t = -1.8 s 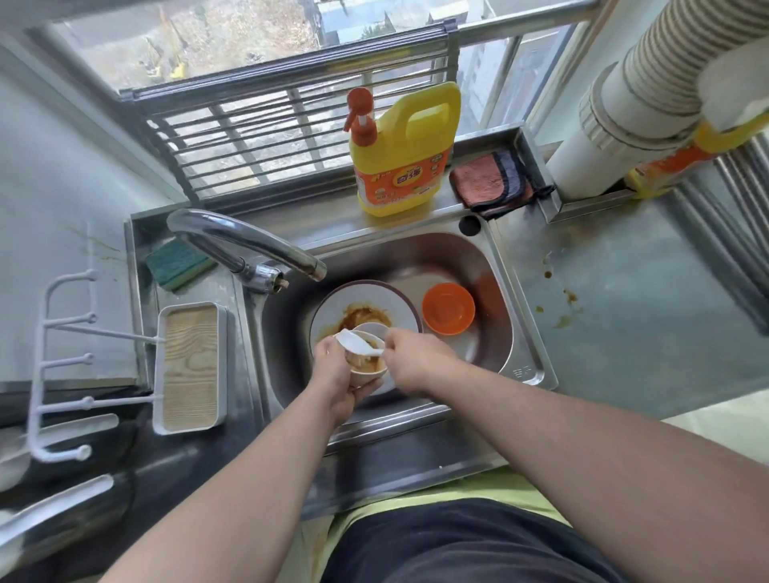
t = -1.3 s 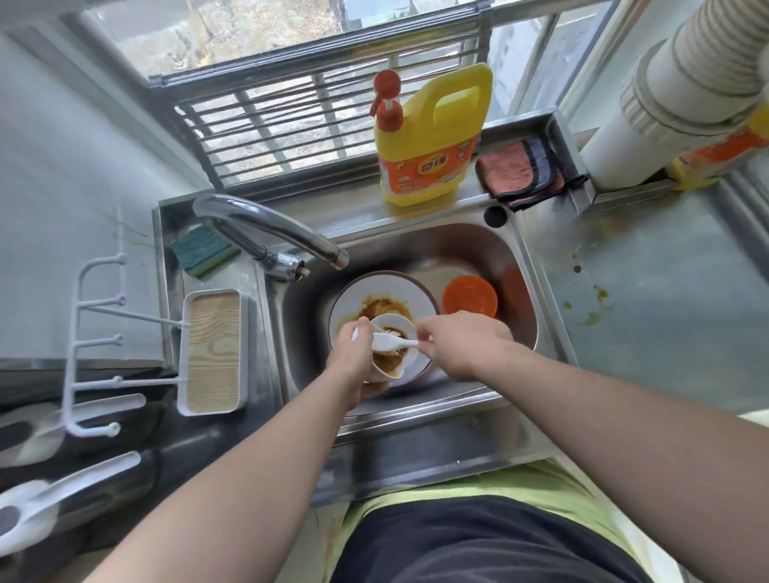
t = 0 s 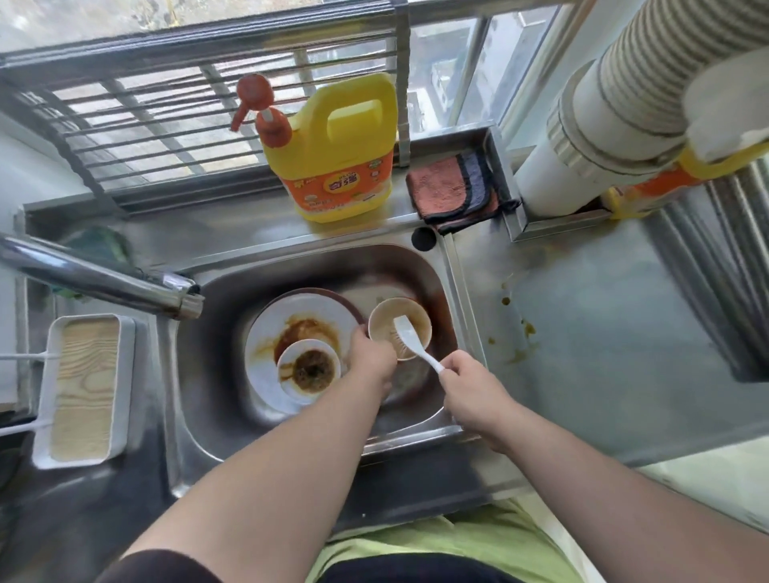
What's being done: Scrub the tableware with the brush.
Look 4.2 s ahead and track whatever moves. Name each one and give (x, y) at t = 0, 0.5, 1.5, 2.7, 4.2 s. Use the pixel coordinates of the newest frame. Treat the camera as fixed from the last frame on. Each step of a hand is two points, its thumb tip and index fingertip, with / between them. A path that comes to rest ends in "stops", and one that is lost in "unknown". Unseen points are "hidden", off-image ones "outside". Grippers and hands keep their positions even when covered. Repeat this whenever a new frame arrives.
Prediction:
white dish brush: (417, 345) (352, 343) (278, 386) (275, 373) (300, 377)
small white bowl: (309, 369) (309, 369) (289, 363) (273, 342) (288, 363)
left hand: (388, 336)/(375, 321) (278, 361)/(279, 344) (272, 342)/(290, 343) (246, 320)/(268, 317) (277, 325)/(294, 325)
right hand: (449, 371)/(437, 376) (389, 363)/(381, 370) (305, 399)/(301, 399) (321, 384)/(313, 390) (356, 412)/(318, 394)

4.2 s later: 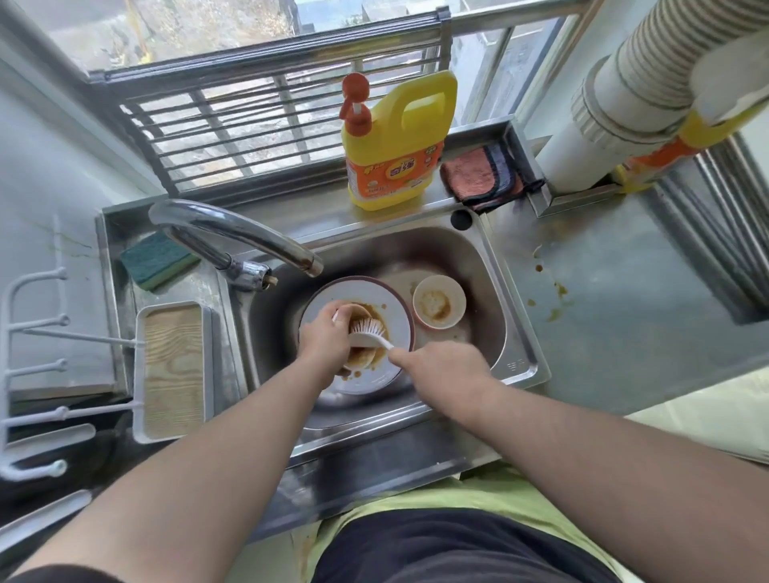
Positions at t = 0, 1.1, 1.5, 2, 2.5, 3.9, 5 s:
white dish brush: (375, 340) (364, 336) (361, 363) (362, 352) (353, 355) (466, 298) (386, 305)
small white bowl: (358, 333) (361, 354) (353, 335) (364, 337) (343, 336) (440, 300) (440, 300)
left hand: (342, 301)/(355, 303) (341, 299)/(365, 341) (322, 299)/(345, 309) (331, 324)/(347, 321) (319, 314)/(335, 315) (417, 308)/(410, 302) (309, 342)/(311, 339)
right hand: (429, 366)/(392, 354) (405, 334)/(398, 342) (393, 370)/(389, 377) (394, 364)/(380, 369) (383, 358)/(379, 368) (489, 314)/(483, 315) (410, 334)/(404, 335)

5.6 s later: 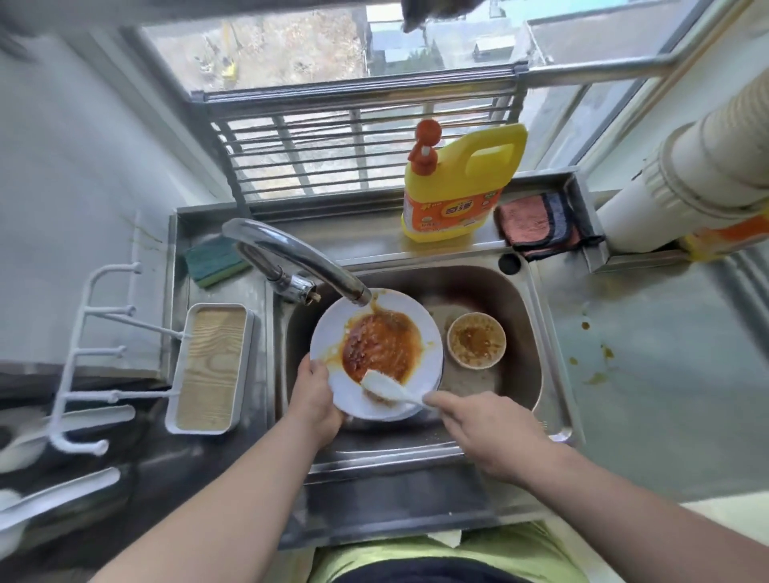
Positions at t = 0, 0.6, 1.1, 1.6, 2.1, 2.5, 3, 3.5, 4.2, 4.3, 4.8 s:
white dish brush: (396, 392) (378, 370) (426, 351) (412, 403) (384, 410) (364, 399) (369, 411) (416, 421) (349, 403) (349, 389) (353, 384)
white deep plate: (376, 353) (386, 369) (378, 372) (378, 372) (385, 376) (383, 376) (374, 375) (361, 375) (362, 367) (376, 373) (369, 362)
left hand: (320, 356)/(330, 351) (329, 389)/(339, 385) (310, 375)/(321, 369) (307, 361)/(330, 366) (304, 363)/(344, 368) (303, 362)/(339, 368) (304, 362)/(325, 363) (307, 368)/(319, 365) (283, 356)/(339, 357) (293, 356)/(350, 357) (297, 340)/(351, 351)
right hand: (440, 408)/(423, 389) (424, 399)/(393, 380) (469, 376)/(451, 362) (451, 423)/(440, 409) (420, 422)/(418, 417) (399, 412)/(398, 409) (402, 429)/(401, 423) (444, 436)/(446, 440) (381, 421)/(371, 421) (382, 407)/(370, 406) (386, 400)/(372, 400)

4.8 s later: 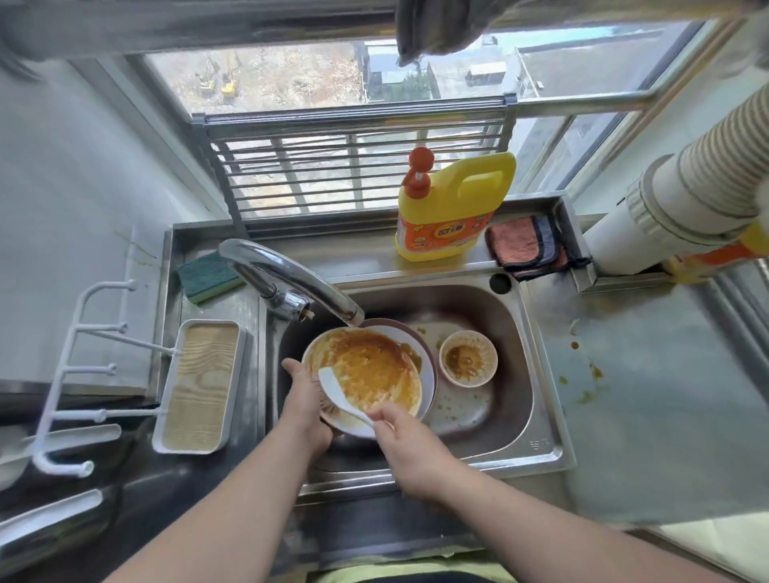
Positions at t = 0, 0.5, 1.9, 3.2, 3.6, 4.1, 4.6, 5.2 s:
white dish brush: (345, 403) (381, 425) (373, 418) (549, 315) (626, 315) (471, 357) (391, 376) (423, 357)
white deep plate: (362, 380) (351, 367) (365, 337) (497, 357) (577, 344) stops
white deep plate: (419, 365) (419, 365) (419, 365) (419, 365) (419, 365) (419, 365) (380, 376) (381, 369)
left hand: (290, 357)/(343, 368) (300, 351)/(322, 355) (345, 340)/(346, 321) (424, 349)/(439, 349) (513, 333)/(527, 344) (348, 390)/(333, 369) (327, 392)/(323, 379) (325, 367)/(336, 361)
right hand: (378, 419)/(364, 419) (413, 445)/(407, 440) (405, 448)/(387, 443) (570, 362)/(588, 369) (642, 353)/(658, 362) (511, 388)/(517, 383) (406, 398)/(410, 396) (441, 386)/(457, 392)

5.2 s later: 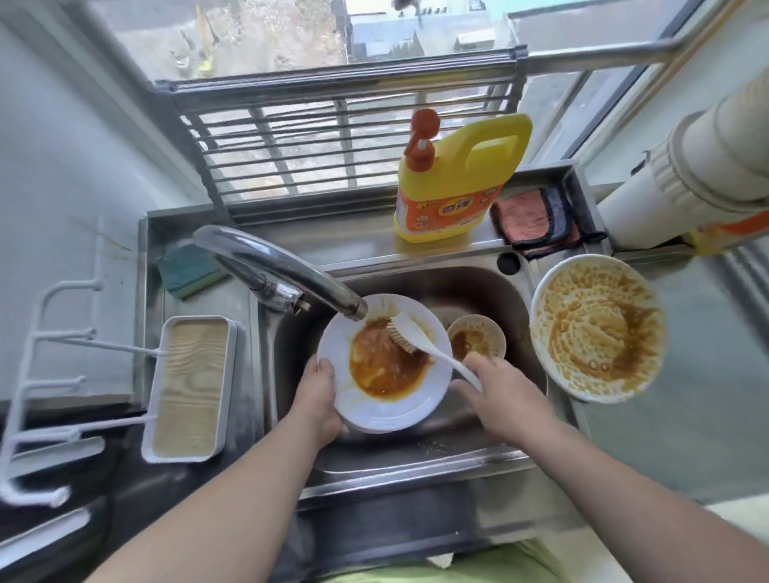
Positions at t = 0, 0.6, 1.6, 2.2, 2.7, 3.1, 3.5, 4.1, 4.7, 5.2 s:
white dish brush: (430, 347) (428, 376) (383, 440) (373, 368) (365, 373) (334, 392) (415, 425) (365, 401) (359, 366) (364, 361)
white deep plate: (384, 362) (368, 380) (378, 392) (352, 398) (325, 403) (338, 404) (343, 390) (376, 391) (381, 382) (390, 384)
left hand: (325, 361)/(336, 353) (296, 378)/(306, 372) (299, 388)/(323, 385) (280, 394)/(293, 390) (245, 411)/(262, 400) (266, 412)/(283, 404) (283, 391)/(284, 384) (308, 379)/(331, 374) (328, 379)/(338, 370) (324, 381)/(336, 371)
right hand: (451, 378)/(468, 384) (477, 412)/(453, 387) (428, 461)/(413, 452) (407, 392)/(394, 382) (398, 401)/(384, 388) (375, 414)/(363, 403) (449, 443)/(438, 438) (397, 424)/(382, 422) (387, 387)/(373, 382) (391, 385)/(378, 383)

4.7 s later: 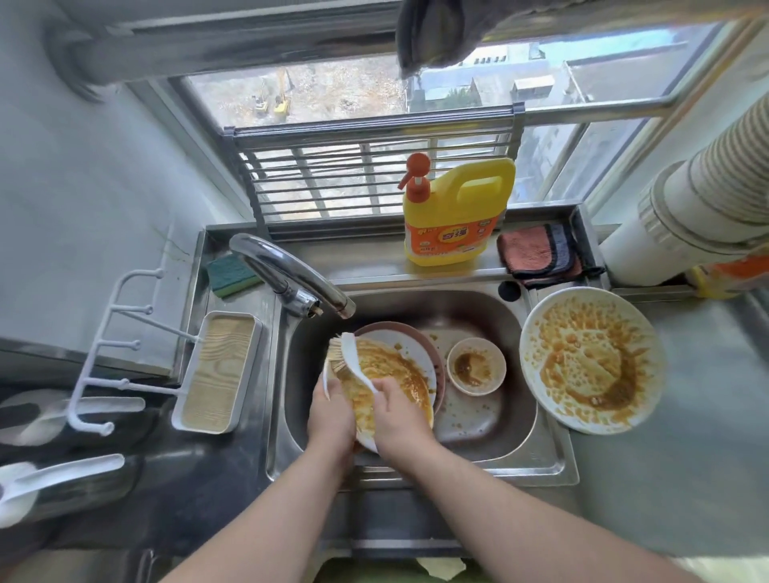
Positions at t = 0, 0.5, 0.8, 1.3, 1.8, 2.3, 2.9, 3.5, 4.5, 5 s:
white dish brush: (356, 367) (361, 363) (366, 418) (394, 427) (374, 421) (362, 380) (413, 347) (400, 351) (543, 311) (667, 320)
white deep plate: (379, 387) (385, 390) (360, 371) (372, 369) (375, 378) (382, 379) (380, 383) (377, 370) (476, 363) (611, 368)
left hand: (330, 377)/(341, 371) (326, 378)/(339, 372) (301, 357)/(325, 357) (320, 364)/(337, 364) (311, 355)/(338, 359) (379, 395)/(361, 359) (350, 418)/(356, 351) (345, 385)/(347, 351) (389, 328)/(417, 341) (526, 348)/(529, 343)
right hand: (378, 388)/(368, 383) (382, 387)/(372, 384) (400, 442)/(388, 433) (430, 448)/(422, 436) (404, 446)/(398, 430) (392, 404)/(381, 400) (429, 367)/(420, 368) (423, 381)/(415, 371) (556, 350)/(572, 374) (686, 366)/(703, 381)

